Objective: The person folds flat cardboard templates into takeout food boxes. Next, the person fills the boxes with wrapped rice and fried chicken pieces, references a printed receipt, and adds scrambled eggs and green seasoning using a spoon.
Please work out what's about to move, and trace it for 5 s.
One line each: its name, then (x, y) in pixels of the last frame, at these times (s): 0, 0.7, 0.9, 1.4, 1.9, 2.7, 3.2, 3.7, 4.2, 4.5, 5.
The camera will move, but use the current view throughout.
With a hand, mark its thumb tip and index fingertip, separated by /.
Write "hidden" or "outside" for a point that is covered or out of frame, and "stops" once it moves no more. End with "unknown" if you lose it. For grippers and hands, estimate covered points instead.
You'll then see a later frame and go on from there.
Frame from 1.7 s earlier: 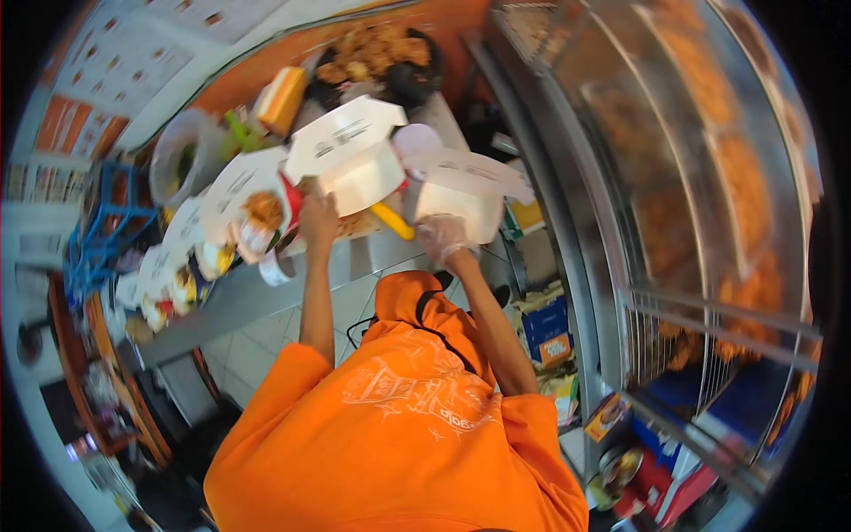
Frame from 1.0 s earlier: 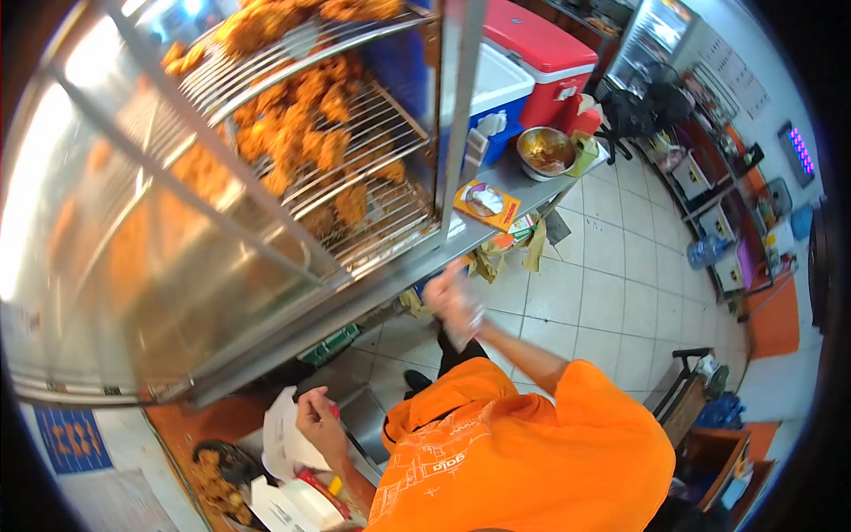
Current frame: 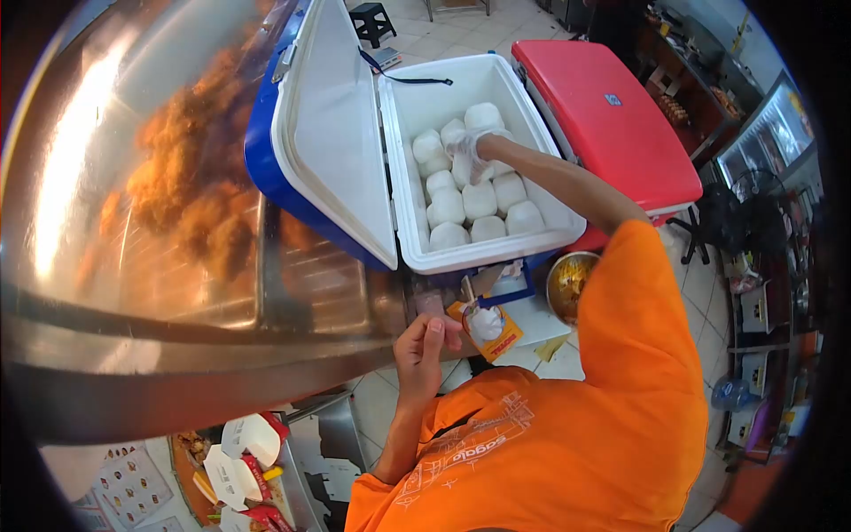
white and red takeout box: (230, 479) (230, 479) (230, 479) (230, 479) (230, 479) (249, 478) (246, 483) stops
wrapped rice ball: hidden (502, 373) (456, 418) (252, 490) (247, 487) hidden hidden (256, 489) stops
wrapped rice ball: hidden hidden hidden (441, 413) (257, 448) (265, 449) stops
fried chicken piece: hidden hidden hidden hidden hidden hidden hidden hidden hidden (270, 271) (290, 308)
fried chicken piece: hidden hidden hidden hidden hidden hidden hidden hidden (268, 217) (275, 245) (291, 300)
left hand: (434, 321)/(455, 328) (501, 402)/(505, 337) (454, 438)/(453, 377) (254, 503)/(239, 472) (249, 492)/(247, 476) (256, 483)/(245, 487) (251, 486)/(244, 491) (225, 474)/(226, 481) (207, 456)/(211, 463) (204, 448)/(208, 454) (207, 451)/(213, 455)
right hand: (474, 179)/(455, 148) (415, 283)/(393, 232) (421, 290)/(402, 244) (395, 416)/(388, 370) (251, 467)/(247, 456) (254, 468)/(249, 453) (222, 383)/(226, 381) (275, 177)/(294, 171) (249, 250)/(259, 223) (233, 319)/(234, 279) (246, 344)/(258, 302)

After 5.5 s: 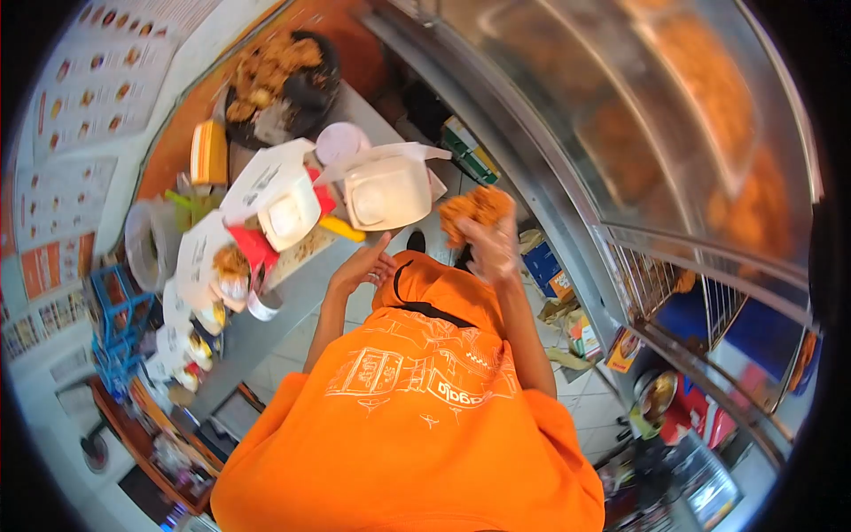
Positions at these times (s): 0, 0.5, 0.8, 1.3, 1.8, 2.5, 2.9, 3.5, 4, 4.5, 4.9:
white and red takeout box: (386, 186) (384, 180) (369, 181) (382, 180) (382, 181) (398, 184) stops
fried chicken piece: (460, 219) (392, 175) stops
fried chicken piece: (488, 206) (437, 175) (360, 206) (298, 199) stops
printed paper receipt: hidden hidden hidden hidden hidden hidden (304, 311) (168, 374) (158, 390) (146, 387) (145, 390)
black serving spoon: hidden hidden hidden hidden hidden hidden hidden (134, 352) (169, 326) (170, 291) (172, 296)
left hand: (386, 235)/(389, 270) (377, 218)/(396, 218) (365, 219)/(383, 211) (369, 219)/(388, 212) (400, 236)/(402, 256) unknown
right hand: (462, 222)/(487, 189) (407, 188)/(420, 164) (334, 227)/(334, 193) (316, 235)/(320, 209) (416, 183)/(427, 171) (484, 173)/(474, 207) (369, 205)/(394, 213) (123, 309)/(123, 306) (180, 314)/(174, 311) (189, 279)/(188, 278) (188, 286)/(181, 273)

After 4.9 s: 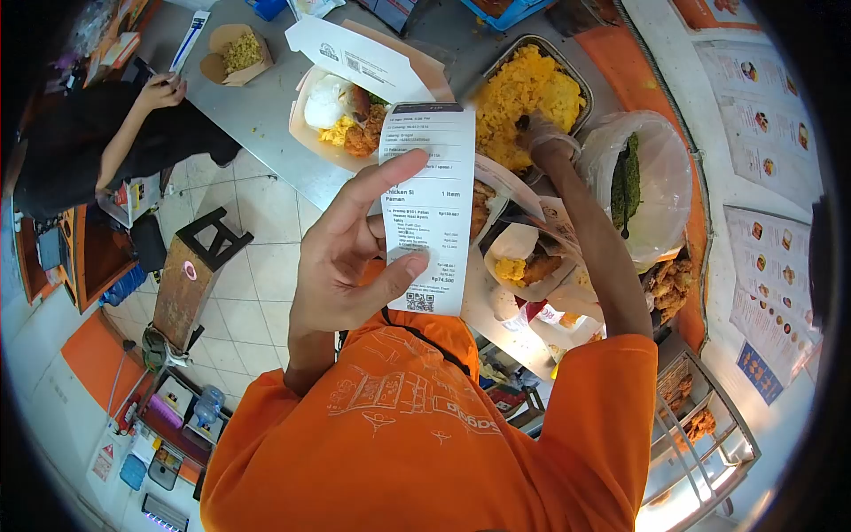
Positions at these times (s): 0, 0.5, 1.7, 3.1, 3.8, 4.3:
printed paper receipt: (427, 209) (395, 205) (596, 381) (295, 189) (492, 309) (630, 458)
black serving spoon: (525, 124) (569, 115) (593, 370) (509, 115) (623, 202) (583, 412)
left hand: (425, 260)/(414, 156) (447, 270)/(432, 162) (593, 413)/(633, 363) (321, 220)/(277, 136) (468, 318)/(447, 197) (604, 409)/(648, 365)
right hand: (519, 136)/(537, 119) (548, 104)/(540, 126) (580, 369)/(594, 372) (506, 128)/(514, 118) (626, 255)/(620, 259) (580, 407)/(578, 413)

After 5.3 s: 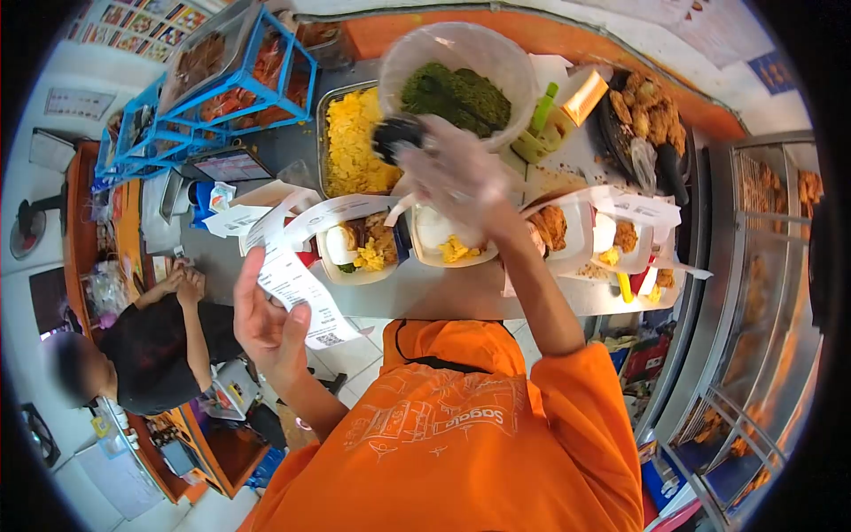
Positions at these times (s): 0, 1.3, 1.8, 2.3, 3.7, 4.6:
printed paper receipt: (300, 293) (236, 289) (251, 293) (259, 293) (316, 286) (445, 292)
black serving spoon: (398, 138) (347, 142) stops
long dark seasoning spoon: hidden (435, 107) (443, 66) (465, 118) (566, 147) (614, 261)
left hand: (301, 306)/(254, 251) (240, 307)/(206, 273) (253, 305)/(214, 263) (263, 309)/(221, 260) (319, 308)/(262, 245) (456, 312)/(412, 227)
right hand: (409, 160)/(420, 145) (427, 116)/(442, 113) (464, 77)/(464, 90) (472, 130)/(480, 123) (592, 192)/(583, 187) (618, 283)/(617, 281)

